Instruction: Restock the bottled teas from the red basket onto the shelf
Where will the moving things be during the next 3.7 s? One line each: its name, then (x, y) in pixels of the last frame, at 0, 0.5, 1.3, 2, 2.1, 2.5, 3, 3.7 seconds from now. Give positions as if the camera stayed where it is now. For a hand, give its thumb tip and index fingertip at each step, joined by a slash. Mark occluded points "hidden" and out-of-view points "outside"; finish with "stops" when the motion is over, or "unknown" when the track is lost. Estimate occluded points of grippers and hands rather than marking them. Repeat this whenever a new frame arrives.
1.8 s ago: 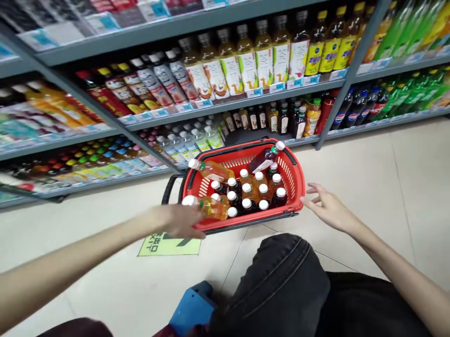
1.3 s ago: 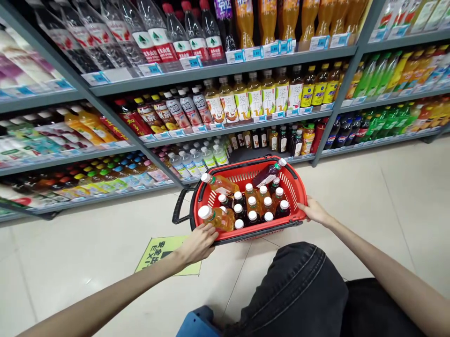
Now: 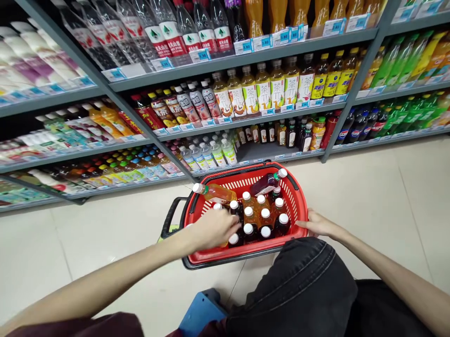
red shopping basket: (243, 213) (236, 193) stops
dark tea bottle with white label: (268, 183) (267, 182) (272, 182) (303, 187) (309, 184) (335, 195) (333, 203) (332, 203)
left hand: (239, 225)/(230, 230) (279, 178)/(276, 173) (283, 178)/(285, 175) (294, 180)/(296, 168) (289, 172)/(299, 154) (307, 202)/(323, 184) (313, 209)/(334, 196) (315, 206)/(336, 197)
right hand: (291, 223)/(297, 219) (304, 222)/(304, 216) (306, 224)/(302, 205) (307, 205)/(312, 183) (309, 202)/(317, 179) (342, 186)/(327, 188) (332, 205)/(333, 200) (333, 202)/(333, 198)

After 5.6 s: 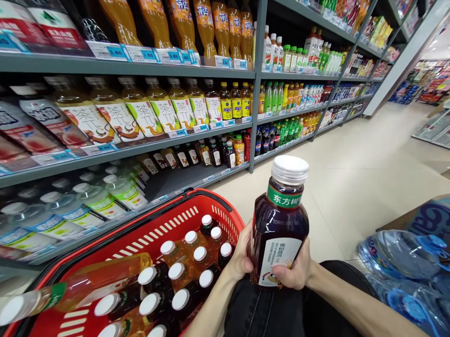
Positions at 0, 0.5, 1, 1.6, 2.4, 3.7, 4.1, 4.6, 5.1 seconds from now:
dark tea bottle with white label: (277, 232) (278, 230) (279, 228) (292, 229) (297, 228) (288, 220) (292, 222) (303, 218) (297, 216)

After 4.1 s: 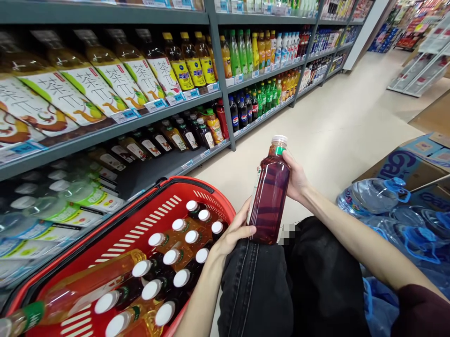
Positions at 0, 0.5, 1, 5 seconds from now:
dark tea bottle with white label: (270, 194) (282, 188) (279, 186) (192, 142)
left hand: (256, 229)/(264, 195) (251, 215)/(256, 196) (282, 185)/(280, 163) (165, 204)/(164, 203)
right hand: (280, 152)/(271, 160) (286, 154)/(279, 157) (260, 183)/(258, 173) unknown

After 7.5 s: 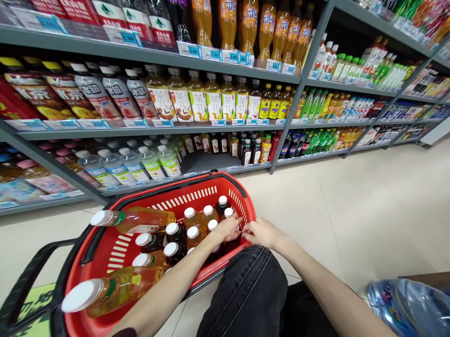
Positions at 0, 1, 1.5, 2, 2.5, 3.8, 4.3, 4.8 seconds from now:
red shopping basket: (155, 251) (170, 232) stops
dark tea bottle with camel label: (233, 231) (251, 208) (259, 204) (263, 217) (266, 213) stops
left hand: (239, 231)/(241, 225) (268, 181)/(263, 178) (252, 202)/(263, 194) (246, 207)/(263, 204) (248, 220)/(263, 197) (255, 224)/(262, 199) stops
right hand: (246, 234)/(244, 237) (237, 236)/(240, 204) (251, 218)/(263, 204) (284, 200)/(259, 201) (285, 195)/(258, 199) (281, 192)/(261, 196) stops

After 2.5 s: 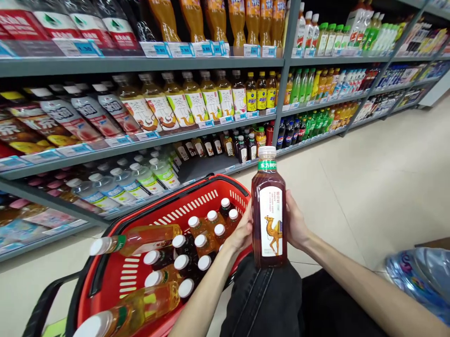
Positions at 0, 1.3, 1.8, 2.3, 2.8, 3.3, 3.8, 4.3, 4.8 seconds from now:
dark tea bottle with camel label: (269, 212) (269, 208) (269, 208) (269, 208) (268, 208) (272, 208) (279, 208) (284, 211) (285, 212)
left hand: (250, 223)/(264, 194) (260, 226)/(264, 196) (261, 224)/(265, 195) (260, 223)/(264, 195) (260, 223)/(265, 198) (255, 207)/(260, 192) (261, 224)/(266, 193) unknown
right hand: (286, 190)/(258, 198) (282, 187)/(261, 194) (281, 187)/(261, 193) (282, 187)/(263, 194) (275, 190)/(278, 181) (281, 191)/(279, 179) (287, 182)/(279, 182) (303, 174)/(285, 179) (298, 180)/(287, 177)

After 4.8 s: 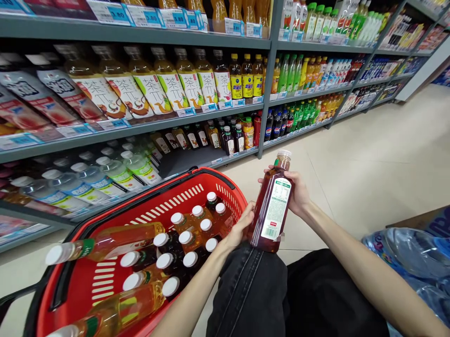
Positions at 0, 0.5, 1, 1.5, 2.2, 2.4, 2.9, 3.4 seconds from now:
dark tea bottle with camel label: (271, 204) (279, 206) (278, 204) (264, 201) (265, 202) (259, 201) (272, 174) (270, 181)
left hand: (255, 216)/(265, 209) (265, 225)/(270, 208) (263, 233)/(273, 202) (248, 215)/(274, 213) (248, 215)/(268, 208) (243, 210)/(266, 204) (268, 179)/(264, 156) (268, 188)/(271, 175)
right hand: (284, 172)/(273, 169) (294, 168)/(282, 170) (289, 167)/(279, 169) (278, 191)/(267, 172) (283, 167)/(273, 171) (259, 197)/(263, 169) (269, 189)/(273, 162) (268, 190)/(268, 171)

